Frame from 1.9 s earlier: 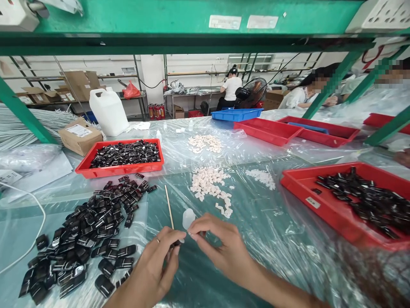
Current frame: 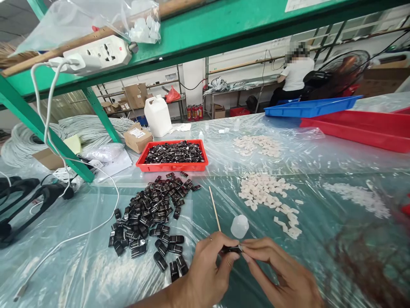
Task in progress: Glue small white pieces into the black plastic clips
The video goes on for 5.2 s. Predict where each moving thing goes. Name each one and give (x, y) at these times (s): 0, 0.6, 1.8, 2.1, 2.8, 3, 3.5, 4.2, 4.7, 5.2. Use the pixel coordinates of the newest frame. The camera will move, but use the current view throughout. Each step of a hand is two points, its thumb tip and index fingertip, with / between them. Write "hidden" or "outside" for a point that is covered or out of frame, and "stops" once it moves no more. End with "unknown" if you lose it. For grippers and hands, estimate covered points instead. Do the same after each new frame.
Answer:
translucent glue squeeze bottle: (240, 227) (240, 227) (240, 227) (240, 227) (240, 227) (240, 227) (240, 227) (242, 238) (252, 246) (259, 252)
black plastic clip: (231, 250) (216, 237) (199, 222) (201, 217) hidden hidden hidden hidden hidden hidden
black plastic clip: hidden hidden hidden hidden hidden hidden hidden (202, 219) (217, 236) (219, 240)
small white piece: (240, 247) (224, 236) hidden hidden hidden hidden hidden hidden hidden hidden
left hand: (232, 255)/(238, 249) (219, 238)/(220, 237) (207, 221)/(204, 217) (203, 220)/(206, 217) (175, 170)/(176, 173) (162, 188)/(163, 200) (185, 202)/(183, 201) (207, 224)/(209, 213) (217, 241)/(222, 236) (217, 241)/(223, 236)

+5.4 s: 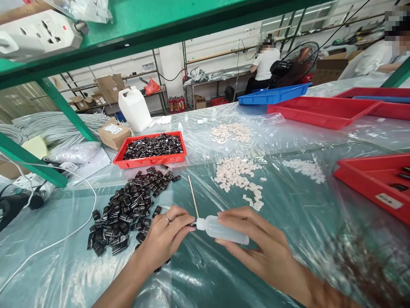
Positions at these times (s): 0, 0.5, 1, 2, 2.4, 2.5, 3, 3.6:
translucent glue squeeze bottle: (224, 229) (226, 230) (227, 231) (233, 210) (230, 213) (230, 215) (225, 228) (225, 227)
right hand: (221, 235)/(215, 222) (220, 236)/(219, 225) (224, 237)/(222, 229) (226, 215)/(228, 206) (223, 217)/(225, 209) (220, 221)/(224, 210) (223, 231)/(224, 225) (224, 232)/(221, 224)

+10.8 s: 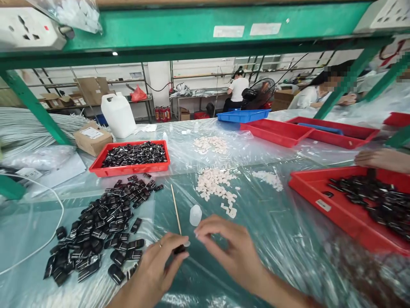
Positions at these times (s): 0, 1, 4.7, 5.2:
left hand: (183, 255)/(186, 240) (191, 260)/(190, 254) unknown
right hand: (199, 230)/(198, 234) (189, 249)/(188, 252) (191, 252)/(185, 253) (190, 257)/(187, 259)

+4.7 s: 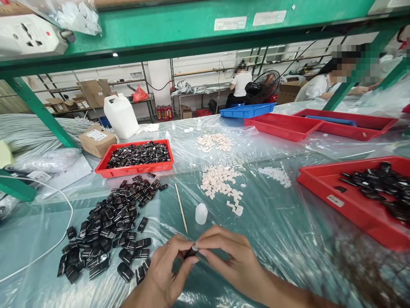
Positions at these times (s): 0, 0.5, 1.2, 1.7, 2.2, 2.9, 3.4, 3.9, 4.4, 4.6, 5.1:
translucent glue squeeze bottle: (201, 214) (201, 214) (201, 214) (201, 214) (201, 214) (201, 218) (204, 225) (204, 232) (207, 240) stops
black plastic clip: (190, 252) (191, 254) (180, 237) (168, 224) hidden hidden hidden hidden hidden hidden hidden
black plastic clip: hidden hidden hidden hidden hidden hidden (169, 233) (175, 234) (175, 234) (177, 235) (179, 237)
right hand: (198, 250)/(192, 252) (197, 256)/(194, 258) (211, 232)/(198, 229) (220, 205)/(210, 205) (225, 198)/(215, 198) (203, 220)/(201, 216) (209, 228)/(201, 220) (209, 236)/(198, 226) (214, 247)/(199, 235) (215, 246)/(197, 235) (216, 244)/(202, 234)

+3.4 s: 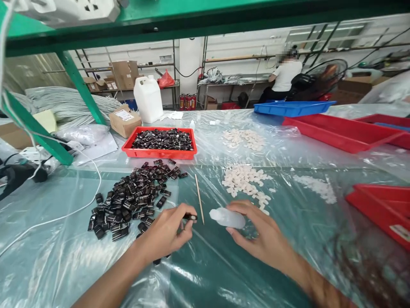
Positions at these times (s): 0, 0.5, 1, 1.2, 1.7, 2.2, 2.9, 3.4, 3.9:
translucent glue squeeze bottle: (228, 218) (228, 225) (231, 233) (232, 233) (235, 234) (236, 234) (248, 216) (238, 224) (236, 225)
black plastic clip: (190, 216) (197, 219) (197, 219) (198, 220) stops
left hand: (190, 221)/(195, 216) (194, 222)/(204, 217) (196, 220)/(201, 218) (196, 222)/(203, 218) (199, 225)/(204, 220) (199, 225)/(204, 221) (202, 226)/(205, 218) (202, 226)/(203, 225) (203, 225)/(206, 222)
right hand: (231, 222)/(225, 212) (231, 229)/(222, 217) (235, 242)/(224, 226) (237, 241)/(223, 225) (240, 239)/(229, 226) (241, 242)/(231, 218) (241, 221)/(241, 212) (236, 225)/(231, 218) (232, 232)/(233, 220)

